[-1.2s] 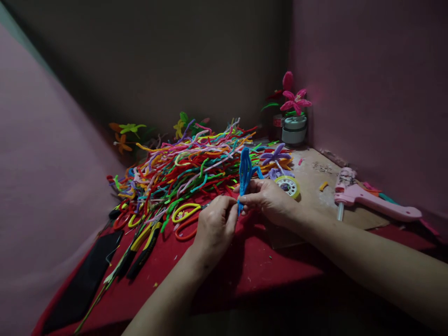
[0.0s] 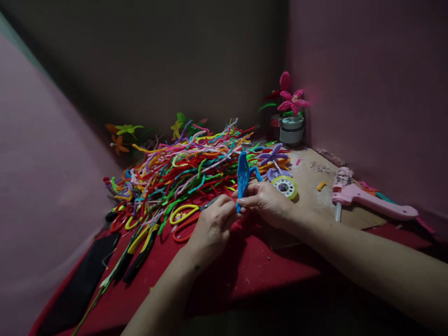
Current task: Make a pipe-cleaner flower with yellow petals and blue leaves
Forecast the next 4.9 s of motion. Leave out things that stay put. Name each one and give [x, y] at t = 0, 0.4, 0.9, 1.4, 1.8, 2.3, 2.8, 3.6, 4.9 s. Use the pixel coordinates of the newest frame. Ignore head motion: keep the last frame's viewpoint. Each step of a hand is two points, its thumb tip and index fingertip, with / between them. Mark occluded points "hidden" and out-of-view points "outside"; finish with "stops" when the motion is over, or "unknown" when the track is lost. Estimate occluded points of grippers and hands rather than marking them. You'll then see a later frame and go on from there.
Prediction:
blue pipe-cleaner leaf: [243, 180] [244, 178] [247, 179] [248, 179] [247, 179] [246, 177] [229, 212] [241, 219] [237, 212]
left hand: [240, 212]/[238, 223] [233, 207]/[238, 214] [239, 209]/[240, 210] [236, 207]/[240, 204] [233, 207]/[240, 208] [234, 209]/[242, 208] [224, 190]/[224, 192] [229, 194]/[224, 206] [228, 189]/[221, 199]
right hand: [236, 203]/[235, 197] [238, 199]/[239, 193] [238, 199]/[241, 194] [239, 196]/[244, 193] [238, 196]/[241, 194] [239, 194]/[238, 193] [231, 228]/[236, 234] [229, 209]/[231, 219] [229, 210]/[231, 219]

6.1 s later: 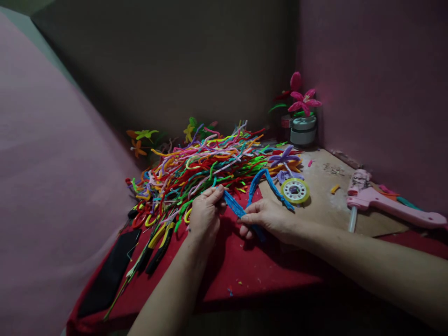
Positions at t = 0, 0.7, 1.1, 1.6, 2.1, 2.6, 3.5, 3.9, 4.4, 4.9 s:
blue pipe-cleaner leaf: [242, 213] [240, 206] [235, 207] [227, 221] [240, 213] [242, 212] [234, 206] [239, 199] [243, 196] [244, 189]
left hand: [225, 185]/[225, 191] [234, 190]/[241, 194] [232, 189]/[239, 197] [224, 186]/[225, 190] [230, 176]/[231, 179] [234, 171]/[237, 174] [226, 170]/[229, 175] [246, 187]/[251, 192] [248, 184]/[250, 188] [251, 186]/[252, 188]
right hand: [239, 220]/[242, 228] [239, 214]/[243, 222] [239, 219]/[242, 229] [236, 230]/[244, 245] [239, 218]/[242, 227] [241, 217]/[243, 225] [240, 214]/[241, 221] [243, 205]/[241, 212] [245, 201]/[246, 210] [245, 200]/[247, 210]

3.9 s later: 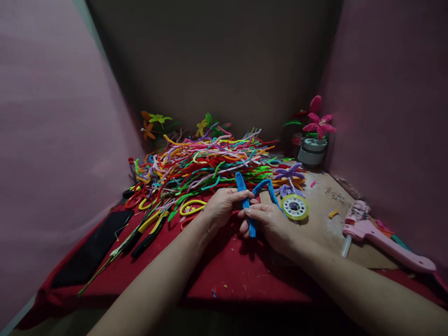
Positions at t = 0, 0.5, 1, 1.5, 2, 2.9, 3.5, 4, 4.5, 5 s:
blue pipe-cleaner leaf: [246, 203] [249, 202] [251, 194] [250, 191] [266, 191] [262, 197] [264, 193] stops
yellowish tape roll: [294, 206] [294, 206] [294, 206] [294, 206] [295, 205] [309, 196] [281, 219] [297, 226] [303, 235] [283, 250]
purple pipe-cleaner flower with stem: [289, 173] [289, 173] [289, 173] [289, 173] [289, 173] [299, 156] [264, 170] [269, 175] [270, 180] [270, 184]
left hand: [251, 193]/[253, 198] [252, 190]/[253, 195] [255, 193]/[255, 195] [253, 188]/[250, 190] [268, 189]/[265, 189] [261, 193]/[262, 192] [280, 195]/[278, 196] [282, 203]/[278, 210] [281, 208]/[274, 216] [280, 213]/[273, 222]
right hand: [244, 210]/[240, 217] [246, 207]/[245, 215] [246, 205]/[247, 215] [280, 174]/[276, 178] [293, 197]/[295, 199] [310, 191]/[306, 182] [283, 213]/[277, 199] [284, 211]/[279, 205] [279, 219]/[278, 220] [281, 228]/[276, 225]

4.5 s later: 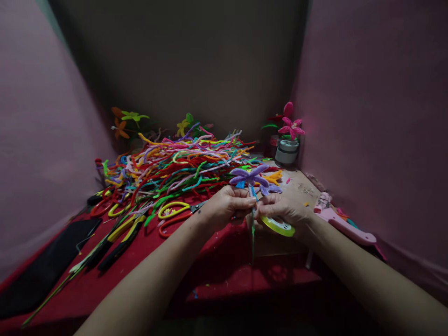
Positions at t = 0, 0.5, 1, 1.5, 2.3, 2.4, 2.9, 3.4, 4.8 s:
yellowish tape roll: [278, 225] [261, 240] [273, 233] [276, 233] [271, 235] [271, 232] [269, 225] [271, 231] [278, 241]
purple pipe-cleaner flower with stem: [249, 177] [249, 181] [249, 181] [251, 181] [252, 180] [253, 178] [257, 175] [256, 173] [284, 179]
right hand: [258, 213]/[257, 214] [260, 221]/[256, 219] [254, 206]/[254, 223] [261, 212]/[256, 229] [256, 227]/[251, 225] [257, 218]/[252, 222] [265, 215]/[255, 217] [260, 218]/[255, 214] [262, 208]/[268, 220]

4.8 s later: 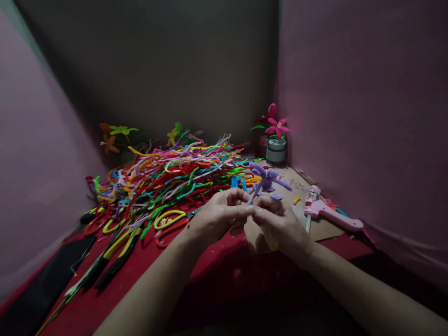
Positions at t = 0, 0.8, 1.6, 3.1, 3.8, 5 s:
yellowish tape roll: [270, 237] [279, 229] [276, 223] [264, 209] [264, 208] [260, 198]
purple pipe-cleaner flower with stem: [267, 177] [275, 170] [275, 166] [259, 159] [264, 159] [257, 153]
left hand: [254, 205]/[250, 205] [251, 202]/[254, 210] [255, 202]/[252, 210] [251, 200]/[248, 204] [243, 192]/[249, 202] [230, 182]/[236, 193]
right hand: [252, 207]/[259, 218] [256, 203]/[255, 202] [256, 197]/[251, 194] [249, 191]/[247, 191] [249, 191]/[251, 188] [246, 179]/[249, 185]

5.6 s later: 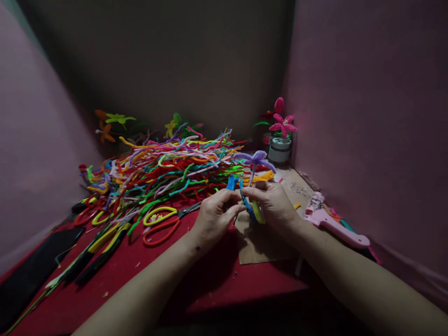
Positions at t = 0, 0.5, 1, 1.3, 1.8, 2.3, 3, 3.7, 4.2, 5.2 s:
yellowish tape roll: [258, 211] [259, 215] [263, 214] [264, 212] [267, 210] [263, 216] [264, 218] [272, 203] [264, 217] [272, 204]
purple pipe-cleaner flower with stem: [255, 161] [257, 162] [257, 164] [259, 161] [262, 161] [258, 162] [257, 162] [273, 154] [257, 162] [276, 156]
left hand: [245, 207]/[244, 206] [239, 209]/[242, 215] [244, 212]/[247, 215] [238, 205]/[243, 203] [243, 207]/[242, 211] [249, 210]/[251, 214] [248, 210]/[246, 216] [245, 222]/[245, 228] [249, 213]/[248, 218] [231, 207]/[226, 211]
right hand: [242, 189]/[251, 196] [242, 192]/[251, 198] [246, 190]/[252, 194] [247, 189]/[253, 194] [249, 188]/[253, 192] [248, 192]/[254, 199] [247, 193]/[252, 199] [255, 181]/[257, 186] [247, 192]/[245, 191] [260, 178]/[261, 183]

